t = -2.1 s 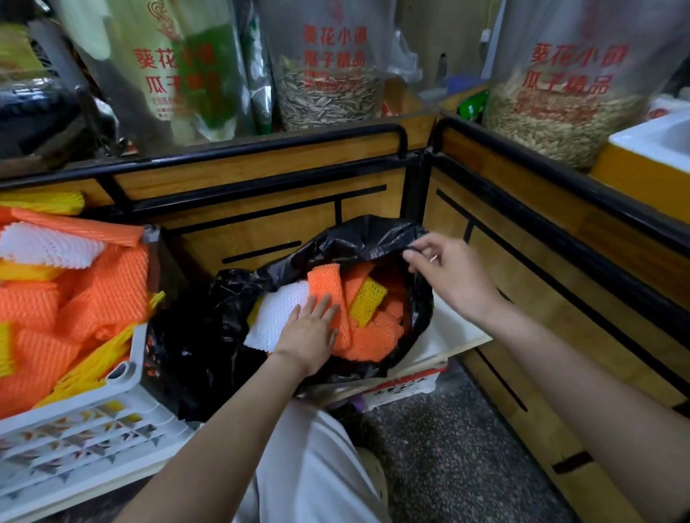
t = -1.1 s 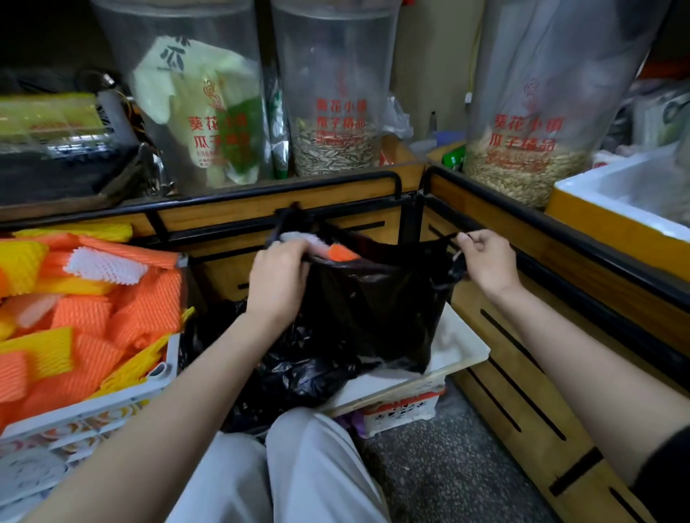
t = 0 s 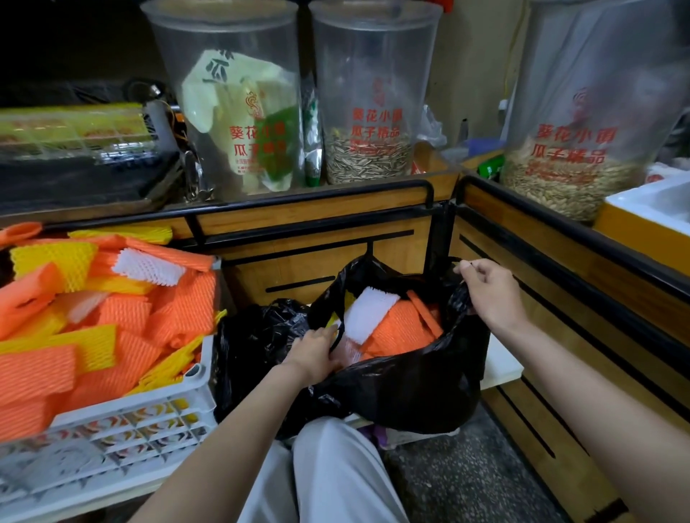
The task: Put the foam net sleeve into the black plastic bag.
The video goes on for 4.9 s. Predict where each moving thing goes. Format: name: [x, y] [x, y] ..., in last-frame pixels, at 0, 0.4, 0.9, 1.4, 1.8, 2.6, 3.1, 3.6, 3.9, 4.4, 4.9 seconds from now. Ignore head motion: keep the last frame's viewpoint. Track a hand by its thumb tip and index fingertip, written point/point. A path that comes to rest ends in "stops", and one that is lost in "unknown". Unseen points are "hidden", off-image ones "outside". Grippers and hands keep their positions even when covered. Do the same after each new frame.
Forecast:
black plastic bag: [394, 350] [396, 352] [383, 290] [365, 324] [350, 332] [350, 332] [350, 332] [350, 332] [350, 332] [350, 332] [343, 354]
bunch of orange and yellow foam sleeves: [43, 369] [43, 369] [43, 369] [43, 369] [43, 369] [43, 369] [81, 349] [169, 253] [209, 234] [341, 228] [334, 225]
left hand: [344, 356]/[335, 320] [345, 326]/[342, 332] [328, 141]/[329, 144] [287, 236]/[284, 228] [206, 273]/[210, 261] outside outside [17, 304]/[6, 301] [135, 249]/[112, 245] [331, 285]/[334, 246] [277, 321]/[277, 292]
right hand: [462, 259]/[451, 268] [459, 270]/[448, 281] [477, 155]/[463, 174] [435, 224]/[439, 221] [272, 232]/[266, 216] [27, 388]/[62, 321] [54, 356]/[77, 326] [154, 265]/[184, 238] [192, 256]/[230, 214] [330, 247]/[348, 241] [325, 253]/[347, 240]

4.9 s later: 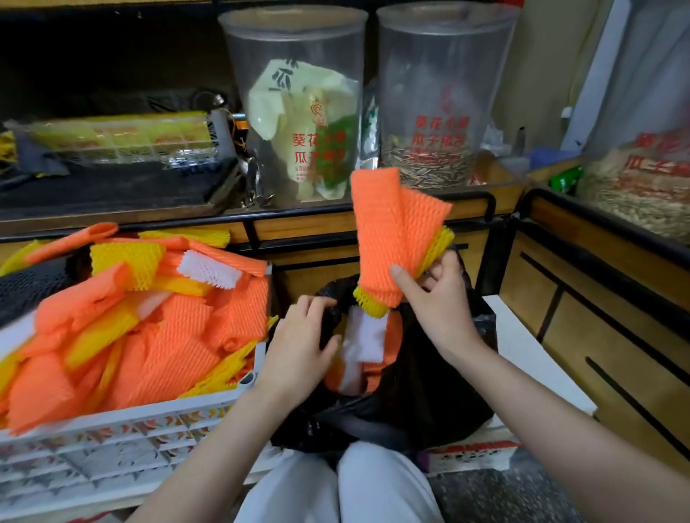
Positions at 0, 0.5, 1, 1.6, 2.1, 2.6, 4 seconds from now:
black plastic bag: [394, 372] [397, 365] [383, 358] [386, 357] [382, 346] stops
bunch of orange and yellow foam sleeves: [397, 237] [393, 306] [368, 336] [346, 335] [339, 343] stops
bunch of orange and white foam sleeves: [221, 275] [221, 275] [221, 275] [221, 275] [221, 275] [217, 274] [227, 243]
left hand: [335, 335]/[335, 304] [326, 322]/[327, 319] [276, 287]/[277, 292] [276, 298]/[277, 301] [226, 331]/[225, 319] [187, 366]/[162, 327] [245, 241]/[221, 229]
right hand: [392, 267]/[414, 254] [402, 318]/[411, 287] [378, 335]/[378, 300] [364, 338]/[354, 310] [278, 288]/[274, 277] [212, 301]/[226, 251] [260, 293]/[250, 241]

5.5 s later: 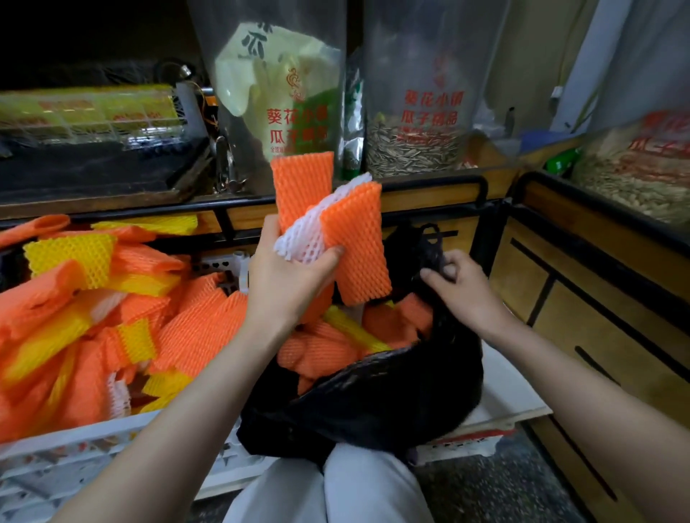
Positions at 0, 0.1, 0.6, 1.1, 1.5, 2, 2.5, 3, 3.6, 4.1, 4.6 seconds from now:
black plastic bag: [377, 356] [373, 348] [381, 344] [374, 338] [379, 371] stops
bunch of orange and white foam sleeves: [329, 229] [349, 222] [439, 305] [437, 324] [408, 346] [408, 346] hidden hidden hidden hidden hidden
thick bunch of orange and yellow foam sleeves: [52, 275] [52, 275] [52, 275] [52, 275] [52, 275] [52, 275] [69, 281] [40, 250] [76, 240] [40, 257] [38, 272]
left hand: [344, 247]/[308, 224] [358, 237]/[322, 213] [471, 318]/[438, 283] [455, 350]/[452, 314] [401, 326]/[397, 299] [97, 329]/[91, 293] [46, 320]/[26, 285] outside [18, 219]/[61, 236] [21, 268]/outside [23, 283]/outside
right hand: [417, 267]/[426, 266] [445, 255]/[456, 249] [524, 253]/[528, 256] [523, 255]/[527, 259] [448, 267]/[455, 235] [200, 303]/[198, 266] [100, 295]/[76, 248] [91, 248]/[98, 233] [80, 286]/[87, 249] [143, 282]/[131, 243] [161, 264]/[159, 241]

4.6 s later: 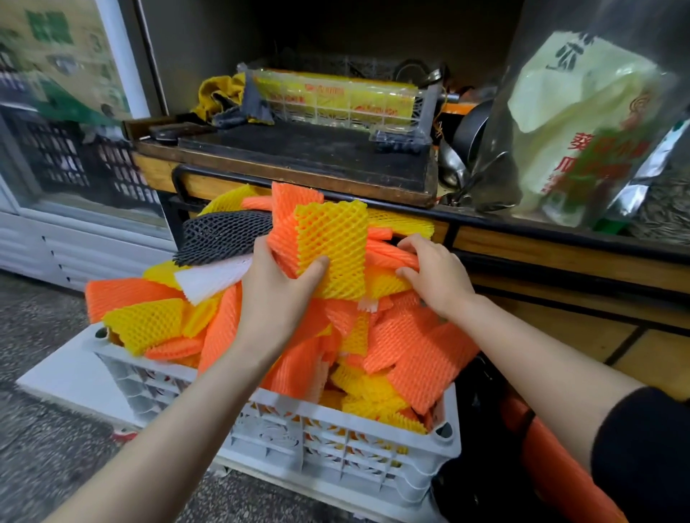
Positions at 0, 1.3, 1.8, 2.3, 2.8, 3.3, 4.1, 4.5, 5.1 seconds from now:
black plastic bag: [550, 458] [550, 458] [550, 458] [555, 466] [596, 455] [640, 466] [656, 478] [660, 482] outside
thick bunch of orange and yellow foam sleeves: [318, 243] outside outside [643, 352] outside outside outside outside outside
left hand: [323, 253]/[295, 235] outside outside outside/[687, 327] outside outside outside outside [423, 357]/[412, 335]
right hand: [396, 265]/[398, 240] outside outside outside outside outside outside outside [498, 347]/[504, 302]

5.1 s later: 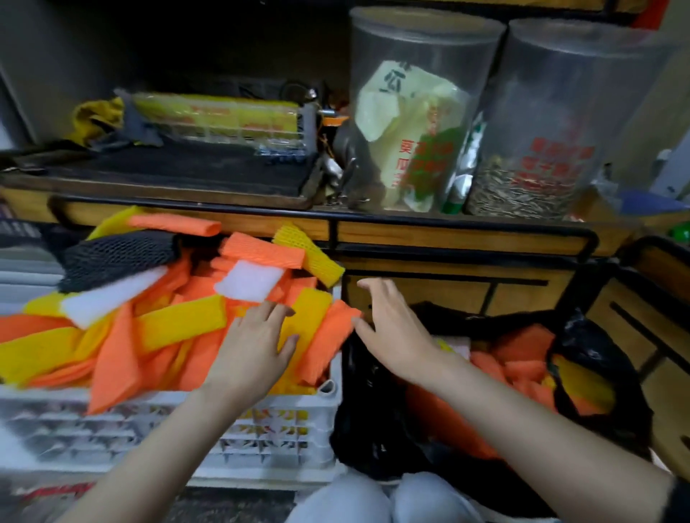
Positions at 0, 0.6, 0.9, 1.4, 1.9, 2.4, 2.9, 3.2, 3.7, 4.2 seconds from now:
pair of yellow and orange foam sleeves: [315, 334] [310, 334] [291, 320] [283, 321] [209, 296] [215, 296] [232, 287] [283, 258] [468, 257] [515, 289]
bunch of orange and yellow foam sleeves: hidden hidden hidden hidden [254, 326] [252, 317] [288, 279] [381, 244] outside outside
left hand: [299, 330]/[293, 315] [291, 342]/[288, 323] [257, 316]/[257, 301] [262, 303]/[273, 320] [213, 298]/[201, 292] [215, 302]/[204, 296] [234, 295]/[220, 290] [287, 269]/[274, 260] [458, 264]/[442, 256] [509, 292]/[489, 279]
right hand: [352, 310]/[356, 275] [333, 330]/[359, 315] [339, 311]/[337, 302] [309, 286]/[308, 277] [299, 311]/[329, 278] [287, 322]/[314, 291] [322, 274]/[346, 250] [378, 236]/[406, 214] [568, 267]/[593, 254] [584, 334]/[611, 312]

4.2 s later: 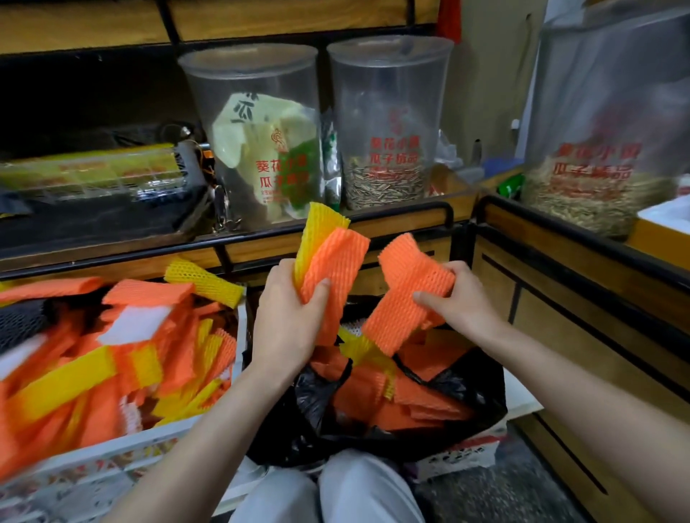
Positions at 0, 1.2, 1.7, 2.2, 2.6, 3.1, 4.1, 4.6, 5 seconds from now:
black plastic bag: [394, 388] [394, 388] [394, 388] [394, 388] [389, 381] [391, 358] [388, 373] stops
pair of yellow and orange foam sleeves: [329, 270] [296, 336] [283, 338] [374, 307] [369, 333] [406, 302] [347, 339] [347, 339] hidden
bunch of orange and yellow foam sleeves: [404, 297] [338, 352] [324, 358] [370, 369] [370, 369] [370, 369] hidden hidden hidden
long yellow foam sleeve: [65, 385] [65, 385] [65, 385] [65, 385] [65, 385] [65, 385] [65, 385] [65, 385] [110, 375]
pair of white and orange foam sleeves: [140, 313] [140, 313] [140, 313] [140, 313] [140, 313] [140, 313] [140, 313] [140, 313] [127, 316]
left hand: [326, 273]/[313, 267] [287, 332]/[274, 331] [273, 330]/[251, 329] [367, 317]/[351, 306] [363, 337]/[352, 319] [399, 315]/[391, 284] [347, 386]/[349, 379] [118, 387]/[119, 361] [88, 403]/[78, 357]
right hand: [412, 290]/[431, 267] [366, 334]/[371, 313] [345, 342]/[351, 312] [407, 374]/[409, 347] [406, 375]/[400, 356] [486, 277]/[483, 280] [368, 292]/[367, 262] [204, 346]/[189, 320] [134, 349]/[134, 298]

